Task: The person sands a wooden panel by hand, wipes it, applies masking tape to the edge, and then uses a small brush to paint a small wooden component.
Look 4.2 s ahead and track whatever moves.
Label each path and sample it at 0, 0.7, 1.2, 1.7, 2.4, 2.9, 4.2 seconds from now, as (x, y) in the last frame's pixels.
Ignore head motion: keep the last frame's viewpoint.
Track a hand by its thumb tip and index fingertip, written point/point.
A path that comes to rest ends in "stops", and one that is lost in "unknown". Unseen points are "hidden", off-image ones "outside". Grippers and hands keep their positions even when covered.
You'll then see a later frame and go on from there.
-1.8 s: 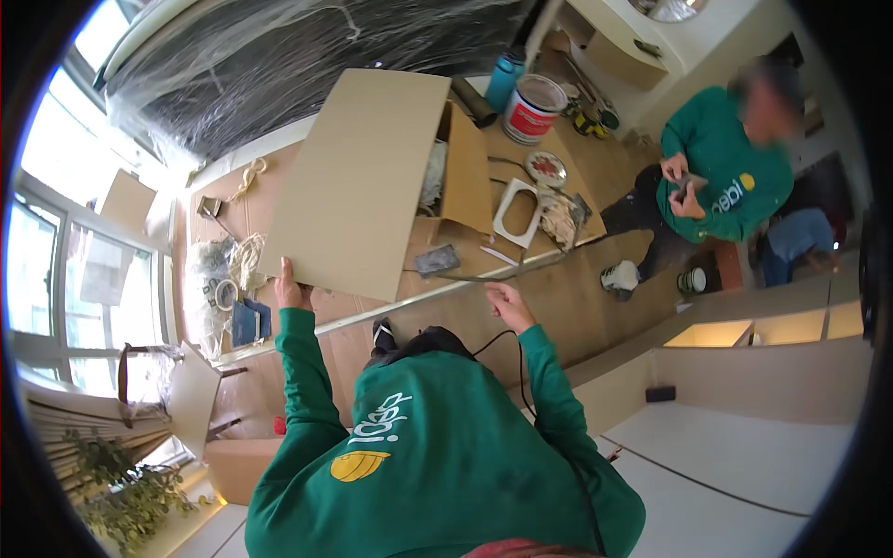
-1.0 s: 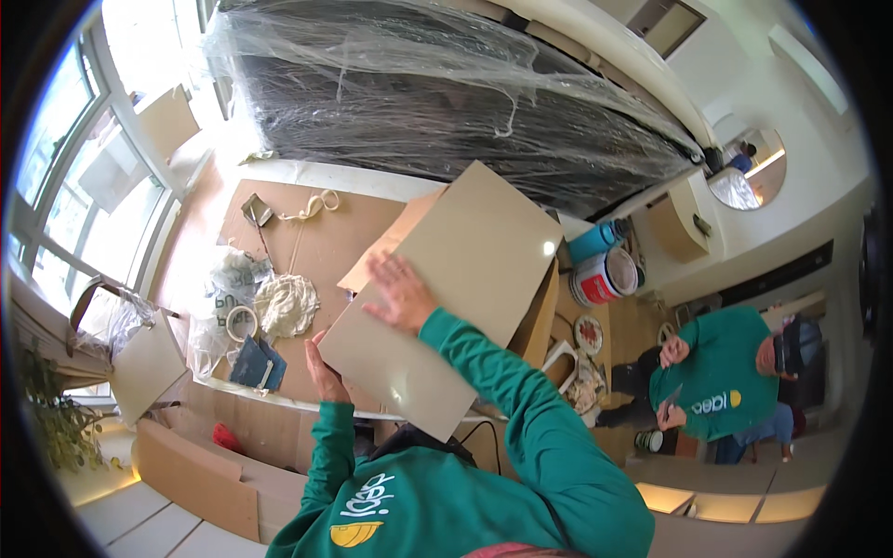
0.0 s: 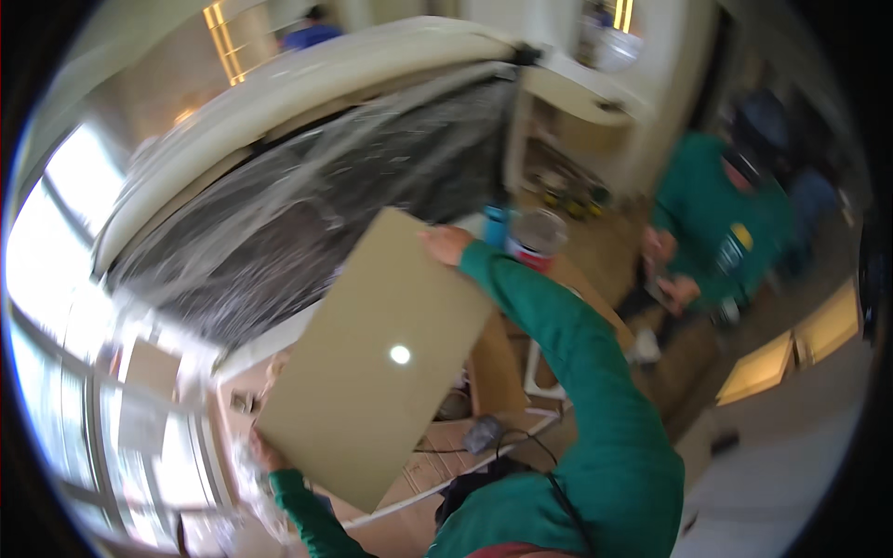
beige wooden cabinet door panel: (377, 356) (404, 394) (388, 399) (388, 397) (399, 383) (419, 367) (407, 379)
left hand: (264, 431)/(260, 421) (281, 398)/(288, 396) (309, 478)/(331, 456) (302, 475)/(332, 449) (311, 453)/(294, 446) (424, 322)/(395, 295) (308, 409)/(278, 399)
right hand: (418, 233)/(431, 247) (487, 303)/(499, 300) (349, 376)/(344, 344) (314, 407)/(303, 371) (478, 292)/(499, 265) (554, 430)/(550, 416) (554, 404)/(547, 394)

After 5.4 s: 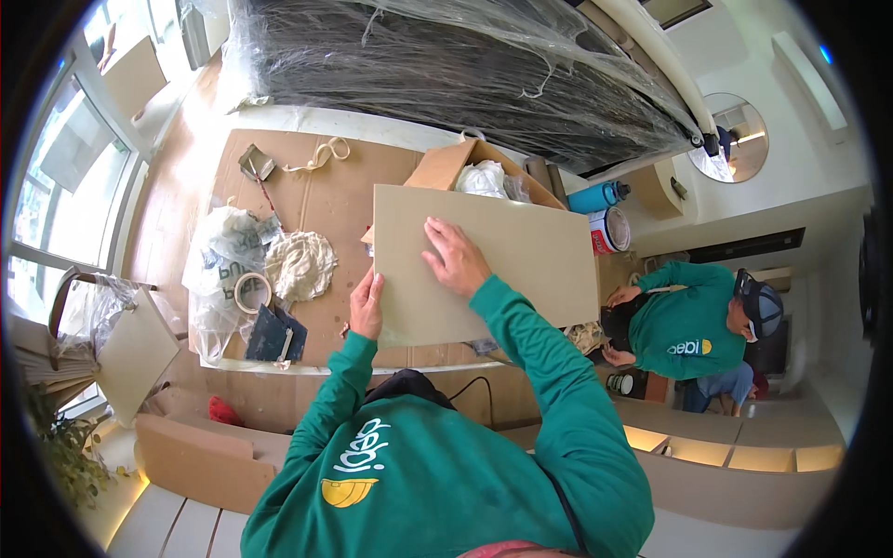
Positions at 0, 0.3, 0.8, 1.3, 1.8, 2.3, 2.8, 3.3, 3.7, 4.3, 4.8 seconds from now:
left hand: (380, 274)/(381, 259) (381, 275)/(381, 258) (383, 275)/(383, 258) (384, 274)/(382, 256) (383, 275)/(383, 258) (382, 275)/(382, 259) (381, 274)/(381, 258) (379, 274)/(380, 258) (376, 276)/(380, 262) (378, 274)/(380, 259) (335, 275)/(343, 272)
right hand: (435, 245)/(435, 219) (449, 220)/(449, 215) (445, 222)/(444, 220) (408, 223)/(405, 219) (469, 200)/(466, 197) (458, 200)/(456, 198) (456, 227)/(454, 224) (448, 206)/(445, 203) (446, 212)/(443, 208) (442, 225)/(439, 222) (531, 371)/(532, 365)

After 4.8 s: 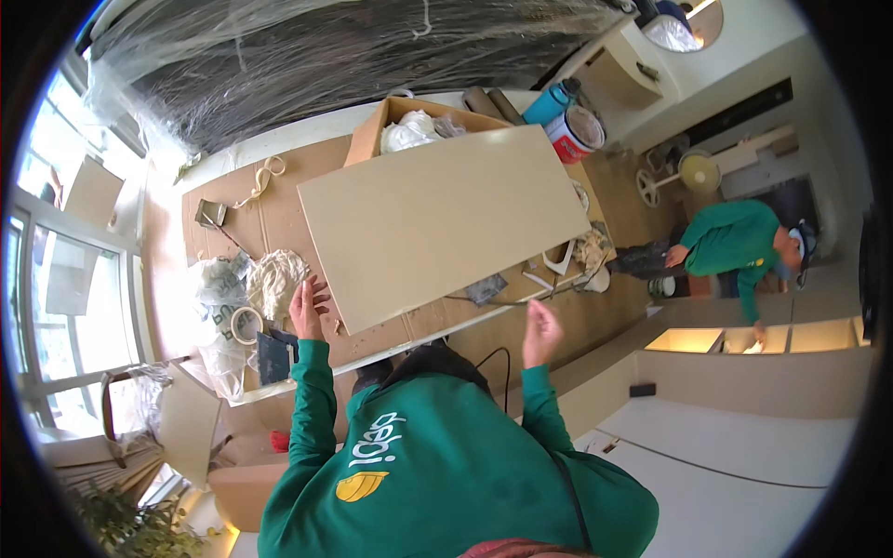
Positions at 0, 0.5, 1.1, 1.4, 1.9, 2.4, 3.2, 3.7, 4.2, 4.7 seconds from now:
gray sandpaper piece: hidden hidden hidden hidden hidden (606, 237) (604, 228) (615, 228) (650, 236) (597, 214)
left hand: (304, 281)/(314, 275) (285, 307)/(289, 302) (296, 376)/(269, 377) (278, 361)/(242, 350) (260, 364)/(235, 347) (236, 346)/(220, 339) (367, 412)/(351, 408) (387, 375)/(373, 370) (335, 362)/(323, 359) (402, 235)/(385, 195)
right hand: (531, 306)/(531, 299) (504, 293)/(507, 283) (509, 291)/(507, 282) (483, 310)/(483, 300) (459, 354)/(463, 345) (566, 319)/(570, 314) (580, 229)/(594, 226) (595, 222)/(595, 222) (631, 244)/(634, 233) (604, 220)/(605, 200)

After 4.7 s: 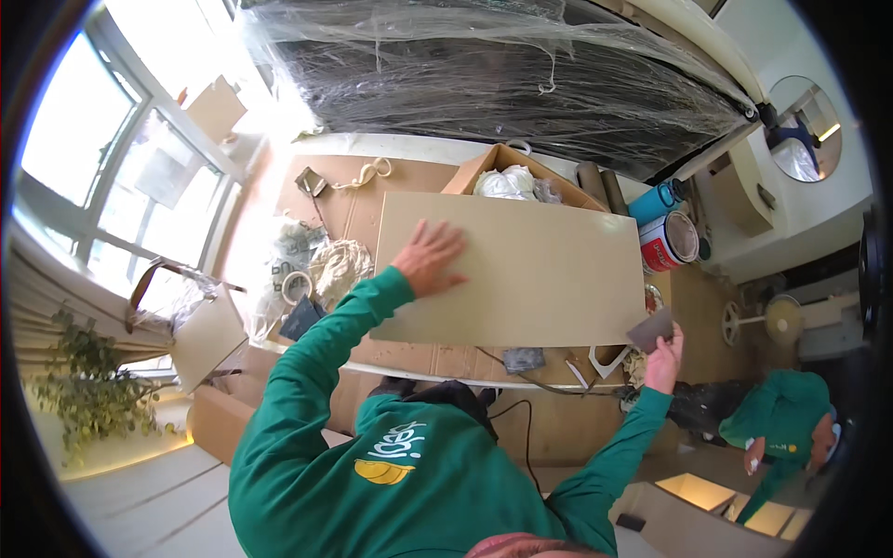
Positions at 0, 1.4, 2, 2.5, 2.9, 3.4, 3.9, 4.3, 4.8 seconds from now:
beige wooden cabinet door panel: (513, 271) (494, 290) (495, 290) (499, 287) (499, 286) (501, 283) (502, 276) (500, 270) (523, 271)
gray sandpaper piece: (650, 331) (447, 182) (427, 174) (419, 179) (409, 203) (449, 189) (357, 222) (322, 302) (555, 453)
left hand: (461, 276)/(461, 234) (386, 262)/(396, 257) (388, 265)/(397, 258) (389, 265)/(400, 259) (384, 258)/(399, 259) (375, 249)/(401, 258) (352, 241)/(400, 258) (356, 246)/(390, 256) (448, 288)/(450, 233)
right hand: (661, 340)/(671, 321) (485, 212)/(499, 197) (470, 208)/(481, 193) (471, 208)/(480, 192) (464, 232)/(477, 217) (487, 208)/(500, 194) (410, 233)/(418, 216) (398, 351)/(397, 333) (560, 428)/(570, 423)

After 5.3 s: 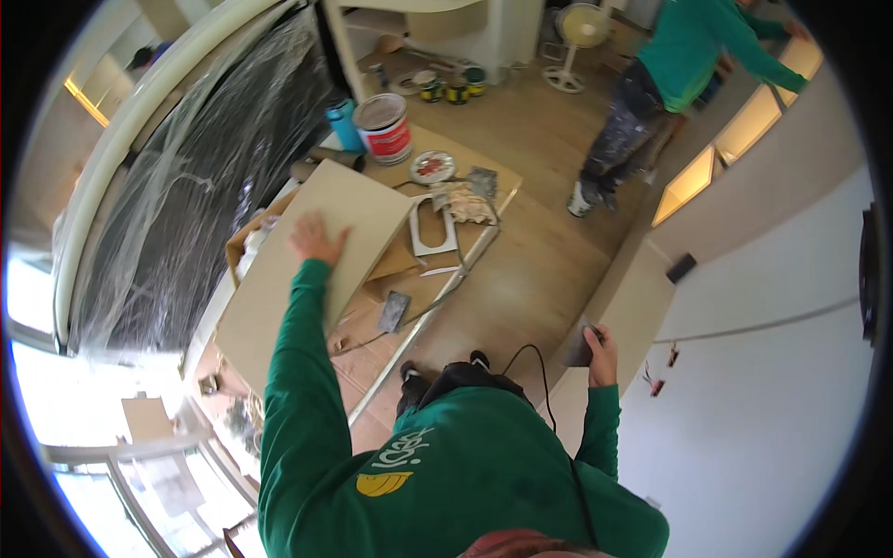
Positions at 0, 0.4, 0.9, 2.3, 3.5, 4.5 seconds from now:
beige wooden cabinet door panel: (307, 272) (307, 272) (307, 272) (307, 272) (306, 284) (324, 285)
gray sandpaper piece: (579, 345) (566, 281) (528, 191) hidden hidden hidden
left hand: (349, 230)/(315, 212) (450, 284)/(442, 238) (368, 329)/(327, 305) (360, 345)/(330, 325) (275, 426)/(290, 399) (255, 406)/(273, 390)
right hand: (586, 330)/(590, 325) (572, 272)/(573, 264) (540, 189)/(538, 182) (469, 173)/(467, 162) (340, 290)/(332, 256) (347, 172)/(368, 155)

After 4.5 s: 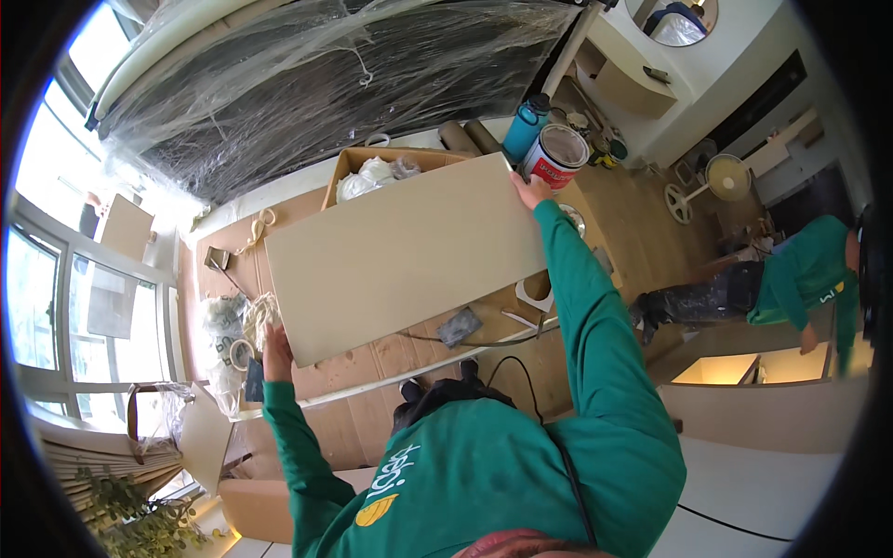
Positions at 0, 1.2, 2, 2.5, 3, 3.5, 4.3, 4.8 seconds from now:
beige wooden cabinet door panel: (407, 257) (405, 279) (383, 284) (386, 288) (399, 282) (405, 287) (408, 274) (387, 288)
left hand: (264, 325)/(291, 319) (285, 336)/(297, 329) (278, 407)/(305, 372) (270, 408)/(302, 363) (264, 405)/(302, 366) (262, 390)/(293, 364) (310, 283)/(270, 264) (272, 305)/(249, 299)
right hand: (502, 175)/(524, 171) (551, 261)/(547, 242) (313, 376)/(282, 345) (380, 456)/(356, 452) (327, 392)/(312, 346) (519, 251)/(540, 223) (486, 236)/(511, 197) (463, 207)/(490, 169)

